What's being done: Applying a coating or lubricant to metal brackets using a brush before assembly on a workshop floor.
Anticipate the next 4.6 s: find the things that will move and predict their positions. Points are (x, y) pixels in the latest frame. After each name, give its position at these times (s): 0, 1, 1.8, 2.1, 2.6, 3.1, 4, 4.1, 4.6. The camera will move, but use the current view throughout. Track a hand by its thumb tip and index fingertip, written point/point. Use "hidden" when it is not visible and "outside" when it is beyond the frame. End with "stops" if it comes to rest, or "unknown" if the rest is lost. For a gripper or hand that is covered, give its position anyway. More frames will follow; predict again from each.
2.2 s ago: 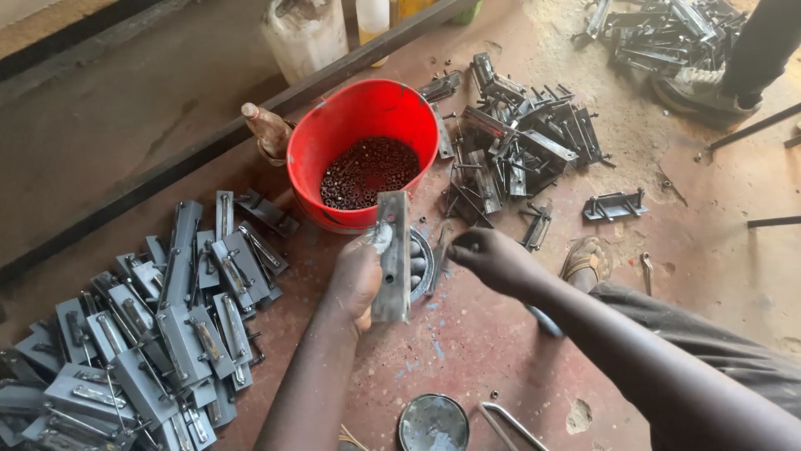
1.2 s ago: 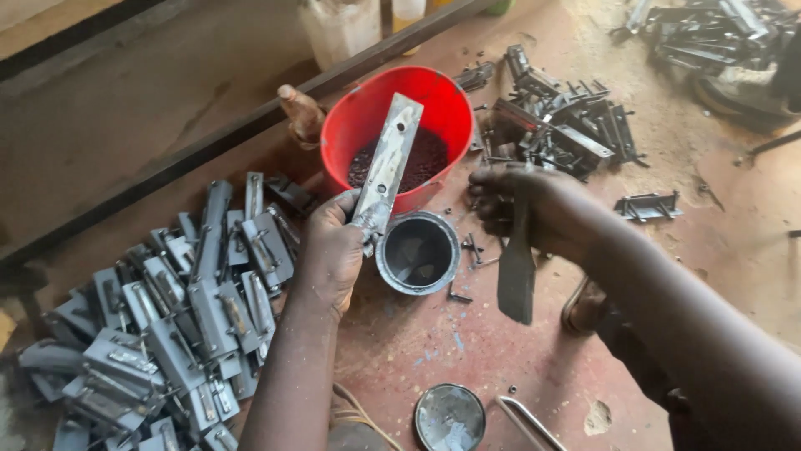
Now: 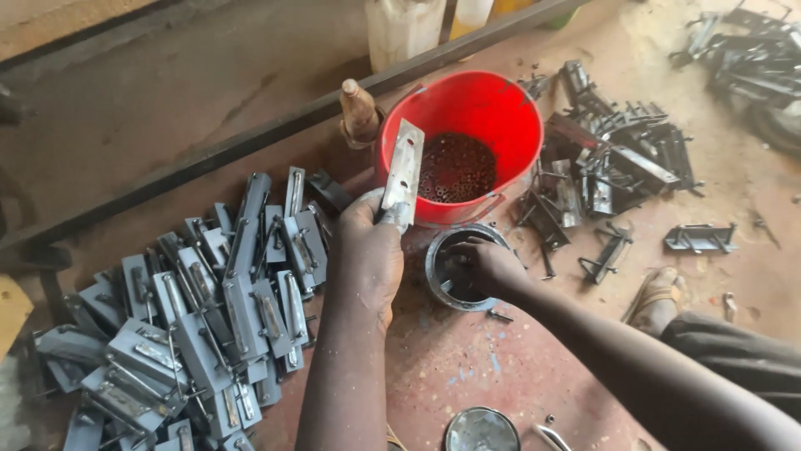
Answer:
metal angle bracket with holes: (402, 177) (470, 198) (516, 214) (480, 203) (487, 203) (492, 203) (491, 195) (493, 196) (494, 202)
gray paint-covered brush: (462, 259) (558, 216) (554, 180) (590, 163) (616, 142) (620, 150) (543, 193) (536, 192) (552, 186)
left hand: (399, 206)/(399, 184) (435, 206)/(437, 191) (467, 208)/(477, 206) (433, 202)/(445, 204) (440, 209)/(450, 203) (432, 210)/(443, 215) (435, 195)/(437, 211) (437, 194)/(438, 213) (444, 191)/(446, 210)
right hand: (457, 269)/(448, 251) (603, 185)/(585, 199) (593, 155)/(579, 155) (623, 140)/(618, 143) (654, 122)/(646, 130) (654, 127)/(646, 131) (576, 176)/(560, 166) (566, 180)/(554, 169) (590, 165)/(575, 155)

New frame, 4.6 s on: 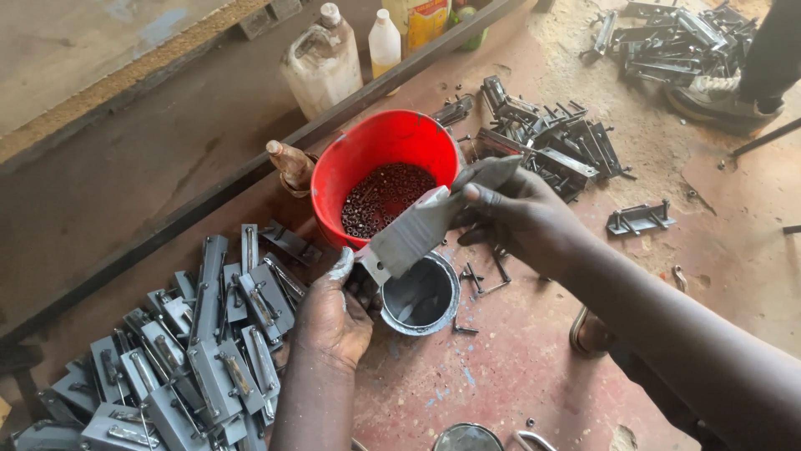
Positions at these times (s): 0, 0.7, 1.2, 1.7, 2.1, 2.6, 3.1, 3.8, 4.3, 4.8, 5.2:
metal angle bracket with holes: (400, 234) (396, 237) (390, 233) (396, 235) (389, 231) (398, 239) (394, 285) (364, 249) (394, 236) (397, 232) (397, 224)
gray paint-covered brush: (441, 214) (500, 163) (489, 170) (514, 151) (510, 150) (505, 161) (501, 163) (473, 193) (437, 220) (442, 217) (517, 172)
left hand: (351, 234)/(359, 249) (342, 259)/(344, 257) (337, 261)/(340, 265) (339, 259)/(343, 266) (335, 264)/(339, 262) (345, 260)/(341, 257) (337, 300)/(361, 285) (320, 272)/(322, 264) (368, 269)/(370, 268) (369, 271)/(368, 268) (356, 269)/(356, 270)
right hand: (465, 192)/(456, 183) (518, 148)/(517, 144) (513, 154)/(509, 152) (542, 135)/(538, 136) (545, 132)/(540, 136) (531, 142)/(530, 143) (518, 143)/(518, 142) (491, 168)/(492, 174) (445, 197)/(447, 197) (458, 186)/(459, 188) (528, 147)/(533, 149)

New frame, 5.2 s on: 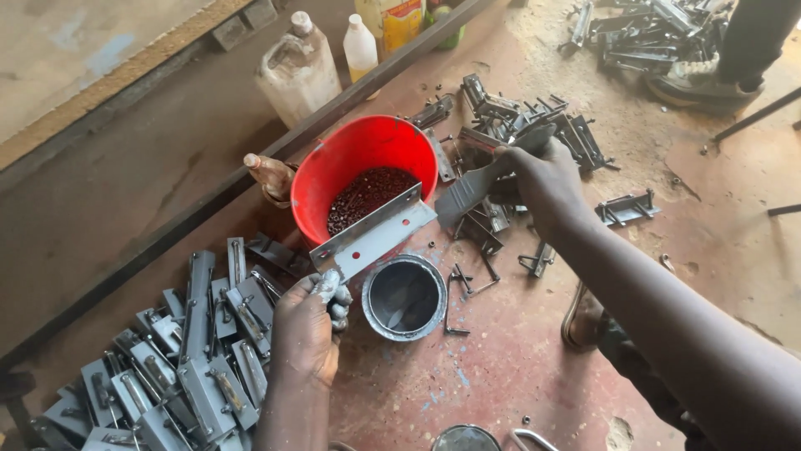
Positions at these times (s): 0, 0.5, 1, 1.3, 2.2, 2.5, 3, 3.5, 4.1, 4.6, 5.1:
metal angle bracket with holes: (374, 234) (369, 239) (378, 231) (379, 233) (363, 236) (370, 244) (385, 246) (385, 239) (371, 236) (374, 228) (374, 230)
gray paint-covered brush: (489, 177) (476, 182) (507, 159) (450, 200) (442, 173) (410, 235) (406, 214) (433, 194) (436, 190) (478, 152) (461, 163)
left hand: (336, 282)/(335, 283) (335, 281)/(336, 284) (341, 273)/(341, 281) (347, 273)/(343, 280) (327, 265)/(331, 272) (340, 268)/(347, 276) (353, 273)/(363, 281) (363, 267)/(369, 284) (340, 275)/(351, 280) (341, 266)/(336, 287) (342, 273)/(332, 292)
right hand: (498, 152)/(504, 153) (488, 158)/(489, 160) (524, 154)/(522, 154) (459, 177)/(457, 191) (456, 187)/(457, 184) (411, 249)/(407, 241) (416, 225)/(416, 220) (443, 191)/(444, 187) (452, 186)/(444, 176) (492, 145)/(489, 140) (476, 156)/(467, 148)

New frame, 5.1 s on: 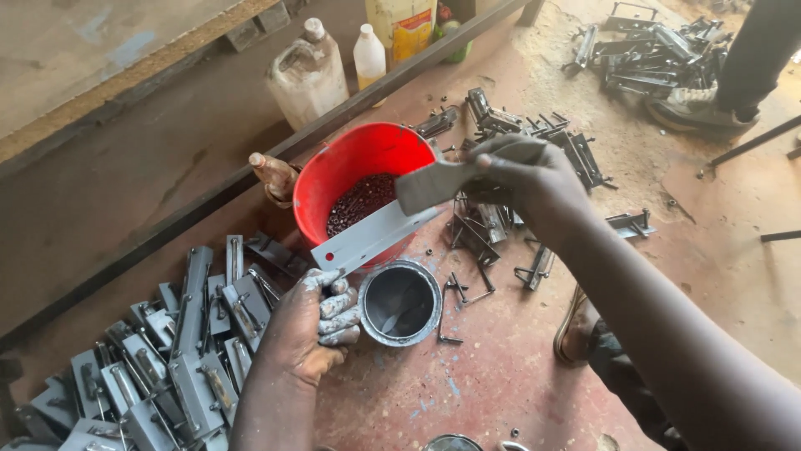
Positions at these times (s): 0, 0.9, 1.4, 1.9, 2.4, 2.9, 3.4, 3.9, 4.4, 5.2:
metal angle bracket with holes: (374, 234) (371, 230) (385, 242) (379, 256) (389, 292) (382, 279) (374, 253) (380, 255) (379, 238) (332, 221)
gray paint-covered brush: (463, 173) (490, 208) (448, 246) (447, 258) (444, 269) (444, 221) (475, 199) (465, 190) (452, 194) (489, 239)
left hand: (341, 275)/(330, 293) (344, 266)/(341, 286) (379, 261)/(397, 263) (389, 266)/(406, 275) (390, 295)/(386, 289) (352, 283)/(359, 275) (323, 266)/(333, 260) (338, 266)/(338, 269) (332, 266)/(328, 270) (293, 259)/(290, 262)
right hand: (478, 167)/(470, 159) (485, 171)/(470, 183) (385, 287)/(398, 280) (400, 285)/(403, 277) (413, 288)/(407, 284) (444, 186)/(444, 227) (471, 181)/(470, 199) (470, 176)/(468, 185) (461, 182)/(455, 177) (465, 204)/(467, 222)

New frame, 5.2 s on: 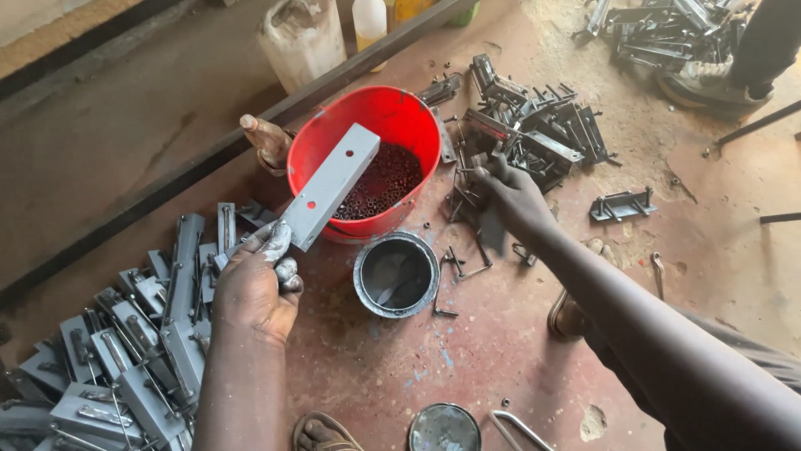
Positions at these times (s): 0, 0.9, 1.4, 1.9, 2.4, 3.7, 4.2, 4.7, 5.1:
metal angle bracket with holes: (328, 187) (369, 206) (377, 205) (374, 225) (377, 217) (371, 231) (377, 236) (418, 255) (430, 290)
gray paint-covered brush: (491, 210) (470, 292) (495, 298) (552, 184) (481, 187) (460, 205) (449, 237) (485, 229) (522, 221)
narrow metal plate with two bolts: (481, 257) (464, 287) (491, 347) (504, 164) (429, 187) (402, 238) (408, 259) (413, 250) (416, 243)
left hand: (287, 226)/(283, 228) (326, 226)/(333, 226) (333, 226)/(338, 228) (335, 230)/(345, 227) (324, 229)/(335, 223) (337, 225)/(348, 225) (342, 229)/(351, 230) (378, 238)/(391, 236) (402, 254)/(414, 261)
right hand: (467, 173)/(469, 192) (467, 303)/(467, 301) (479, 291)/(490, 299) (529, 184)/(507, 167) (456, 196)/(437, 172) (426, 222)/(429, 213) (426, 259)/(434, 245) (437, 249)/(438, 233) (427, 265)/(418, 254)

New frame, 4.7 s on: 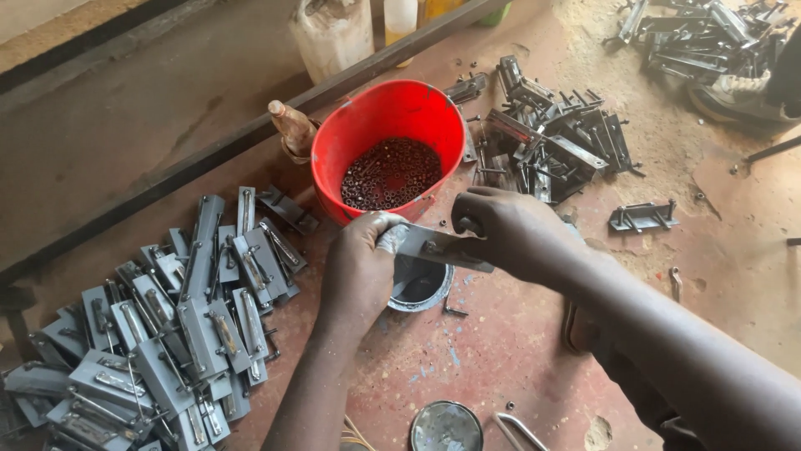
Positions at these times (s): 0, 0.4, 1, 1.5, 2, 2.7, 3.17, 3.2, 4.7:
metal angle bracket with holes: (438, 248) (449, 283) (431, 209) (414, 225) (371, 278) (366, 323) (360, 324) (359, 324) (310, 182)
gray paint-covered brush: (507, 228) (546, 221) (488, 292) (465, 315) (499, 290) (438, 242) (418, 256) (419, 255) (453, 188)
narrow metal plate with two bolts: (435, 242) (438, 236) (441, 228) (420, 259) hidden hidden hidden hidden (330, 177)
left hand: (401, 229)/(413, 228) (425, 245)/(436, 253) (385, 260)/(383, 258) (422, 235)/(428, 260) (364, 268)/(349, 305) (376, 307)/(344, 322) (371, 313)/(343, 329) (374, 313)/(345, 329) (351, 224)/(270, 180)
right hand: (457, 244)/(459, 228) (447, 259)/(438, 247) (442, 232)/(439, 231) (415, 255)/(414, 249) (467, 199)/(463, 257) (439, 222)/(444, 231) (423, 234)/(424, 241) (422, 239)/(424, 246) (471, 158)/(479, 172)

